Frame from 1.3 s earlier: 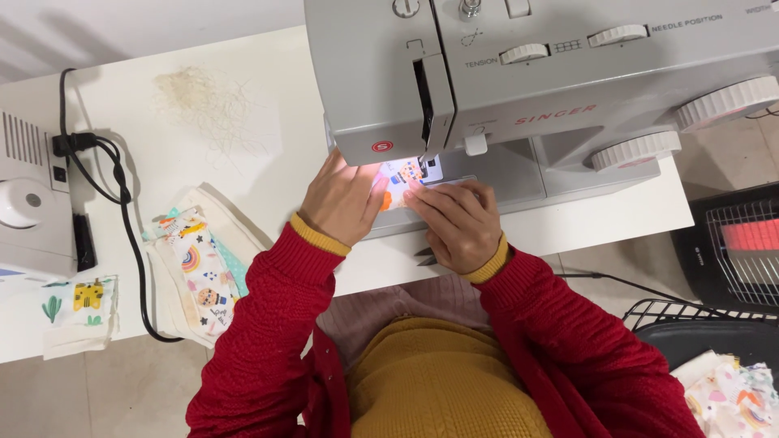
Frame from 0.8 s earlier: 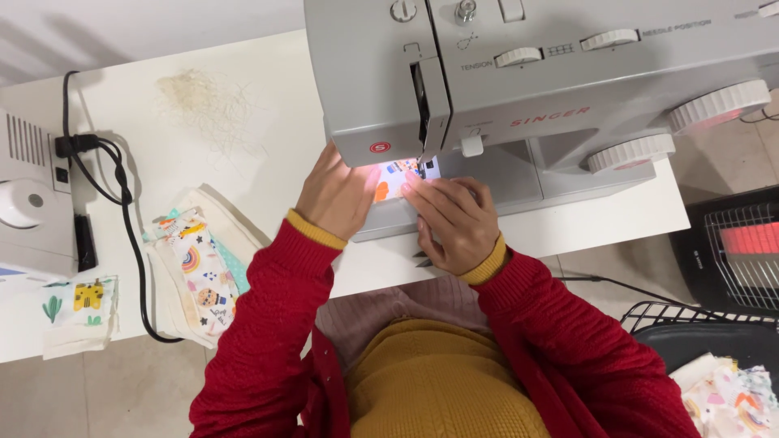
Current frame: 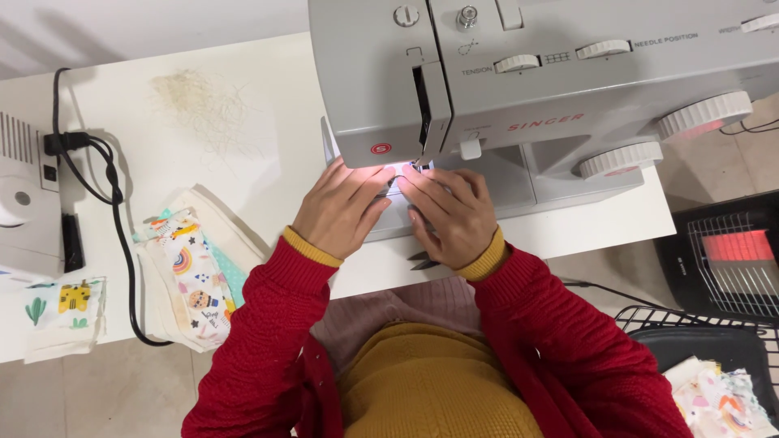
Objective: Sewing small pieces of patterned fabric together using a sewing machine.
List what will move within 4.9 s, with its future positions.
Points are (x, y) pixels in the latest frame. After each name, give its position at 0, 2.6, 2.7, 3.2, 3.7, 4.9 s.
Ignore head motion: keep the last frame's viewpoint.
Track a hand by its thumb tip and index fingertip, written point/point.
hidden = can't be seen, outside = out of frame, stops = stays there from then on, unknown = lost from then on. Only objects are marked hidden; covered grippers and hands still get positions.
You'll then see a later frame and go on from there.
orange cloud print fabric piece: (385, 169) (469, 156) (469, 156) (419, 172) (370, 188) (400, 250)
black thread snips: (422, 260) (422, 260) (422, 260) (422, 260) (460, 178) (444, 230)
right hand: (415, 206)/(406, 179) (477, 224)/(481, 207) (466, 251)/(461, 237) (478, 253)/(471, 234) (441, 191)/(458, 176) (419, 246)/(408, 225)

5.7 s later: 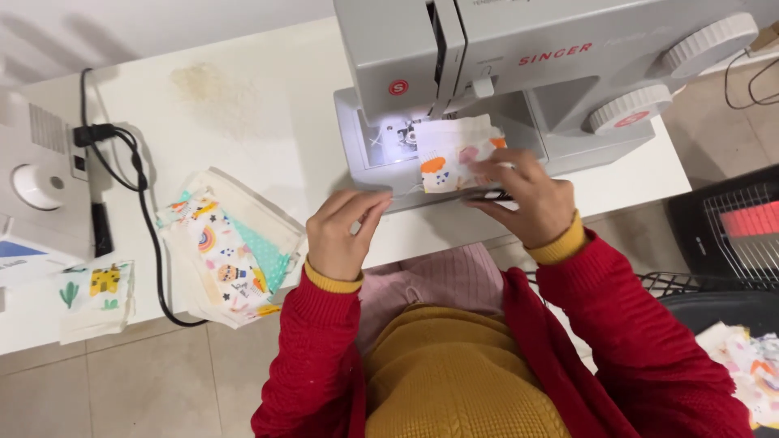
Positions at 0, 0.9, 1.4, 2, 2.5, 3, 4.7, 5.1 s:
orange cloud print fabric piece: (458, 153) (465, 152) (456, 152) (464, 160) (466, 161) (465, 162) (529, 220) hidden
black thread snips: (489, 196) (440, 190) (464, 179) (457, 208) (457, 211) (469, 208) (570, 254) hidden
left hand: (385, 201)/(384, 191) (411, 220)/(410, 210) (354, 197)/(354, 193) (384, 194)/(367, 185) (420, 234)/(413, 233) (424, 237)/(419, 235) (192, 207)/(190, 192) (217, 249)/(204, 244)
right hand: (472, 194)/(475, 166) (434, 200)/(467, 192) (447, 194)/(471, 163) (483, 192)/(466, 174) (468, 191)/(468, 174) (470, 214)/(495, 205) (578, 250)/(560, 231) unknown

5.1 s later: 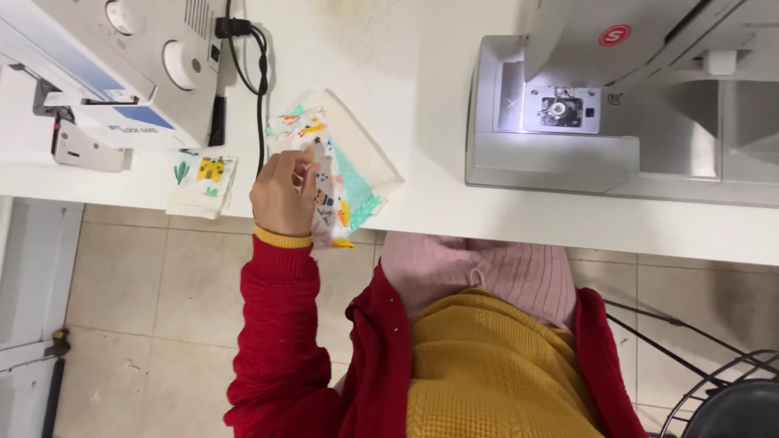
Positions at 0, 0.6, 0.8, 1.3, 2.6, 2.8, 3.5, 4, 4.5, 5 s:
rainbow and bear print fabric piece: (316, 183) (314, 192) (315, 194) (427, 219) (499, 325) (520, 279) (524, 274) (549, 250) (561, 234) (550, 231)
black thread snips: hidden hidden hidden (481, 250) (535, 268) (587, 219) (571, 263) (600, 247) (606, 236) (600, 232)
left hand: (315, 167)/(306, 158) (307, 149)/(301, 137) (298, 141)/(292, 139) (402, 253)/(416, 230) (489, 360)/(504, 359) (490, 330)/(503, 328) (513, 256)/(511, 237) (511, 103)/(502, 85) (428, 63)/(436, 48) (395, 106)/(386, 79)

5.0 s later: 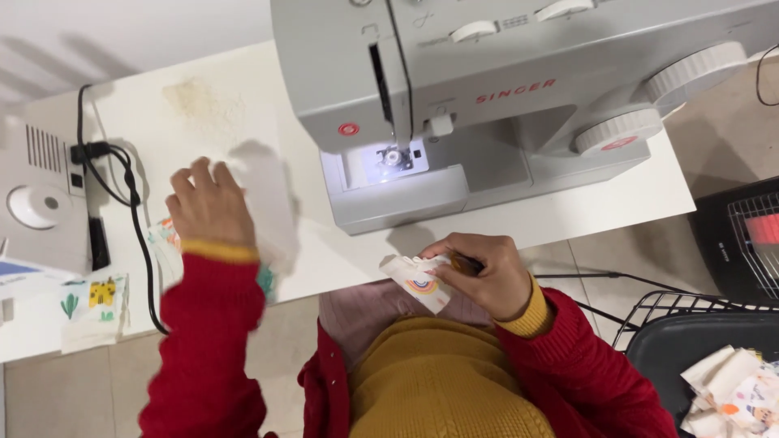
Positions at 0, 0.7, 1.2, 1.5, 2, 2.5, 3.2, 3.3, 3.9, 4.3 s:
rainbow and bear print fabric piece: (417, 280) (400, 321) (402, 325) (397, 327) (399, 319) (395, 321) (398, 319) (398, 318) (397, 326) (398, 316)
black thread snips: (465, 263) (444, 289) (442, 298) (438, 301) (437, 296) (443, 299) (436, 305) (436, 305) (437, 309) (447, 307)
left hand: (259, 198)/(240, 179) (385, 313)/(373, 306) (395, 323)/(380, 314) (391, 315)/(376, 312) (390, 318)/(374, 312) (404, 315)/(392, 307) (397, 314)/(387, 301) (398, 314)/(388, 302) (384, 308)/(396, 298) (389, 303)/(398, 292)
right hand: (438, 271)/(428, 258) (412, 303)/(405, 295) (408, 306)/(403, 298) (403, 314)/(396, 299) (408, 319)/(397, 279) (405, 319)/(406, 291) (402, 323)/(404, 286) (404, 319)/(409, 289) (411, 314)/(406, 299) (416, 307)/(416, 298)

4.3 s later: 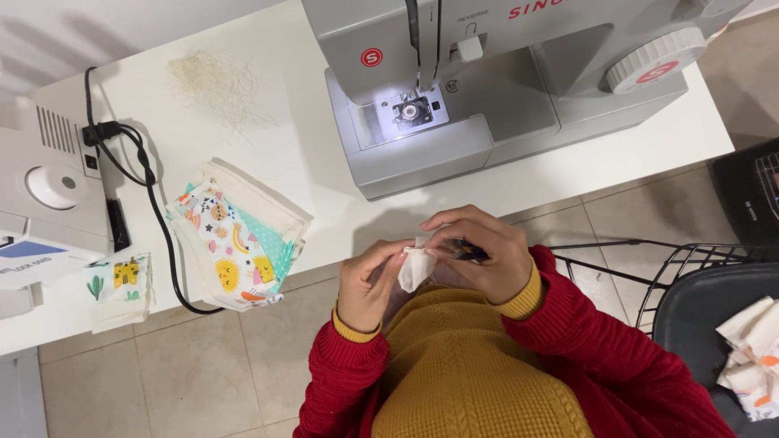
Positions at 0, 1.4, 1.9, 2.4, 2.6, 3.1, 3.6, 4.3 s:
rainbow and bear print fabric piece: (415, 265) (414, 245) (384, 148) (391, 137) (395, 138) (395, 132) (392, 120) (387, 118)
black thread snips: (466, 251) (449, 229) (431, 132) (430, 127) (430, 139) (432, 126) hidden hidden
left hand: (405, 255)/(413, 244) (406, 234)/(407, 227) (346, 132)/(339, 119) (386, 130)/(390, 103) (386, 136)/(388, 104) (396, 140)/(391, 119) (398, 136)/(394, 113) (392, 135)/(398, 100)
right hand: (434, 252)/(435, 242) (429, 234)/(429, 218) (426, 134)/(432, 106) (428, 126)/(418, 105) (442, 124)/(417, 107) (455, 121)/(439, 106) (498, 104)/(491, 88) (477, 106)/(470, 81)

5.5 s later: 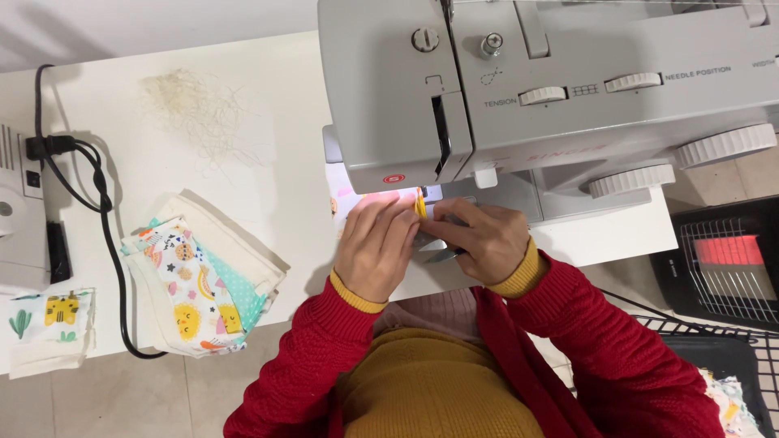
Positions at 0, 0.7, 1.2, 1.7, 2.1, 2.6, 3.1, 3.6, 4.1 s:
rainbow and bear print fabric piece: (387, 201) (379, 195) (380, 199) (381, 199) (382, 198) (379, 195) (373, 187) (359, 185) (331, 162)
black thread snips: (441, 249) (434, 246) (509, 247) (502, 251) (506, 250) (430, 255) (426, 246) (426, 241) (426, 236)
left hand: (411, 222)/(409, 211) (397, 215)/(404, 187) (400, 216)/(406, 188) (405, 218)/(407, 190) (403, 220)/(409, 189) (402, 218)/(407, 187) (404, 224)/(402, 188) (400, 222)/(394, 188) (398, 220)/(391, 194)
right hand: (456, 233)/(425, 222) (456, 231)/(416, 214) (523, 199)/(489, 182) (500, 187)/(472, 186) (505, 185)/(476, 181) (438, 233)/(414, 210) (436, 222)/(415, 203) (441, 217)/(415, 194) (441, 216)/(412, 189)

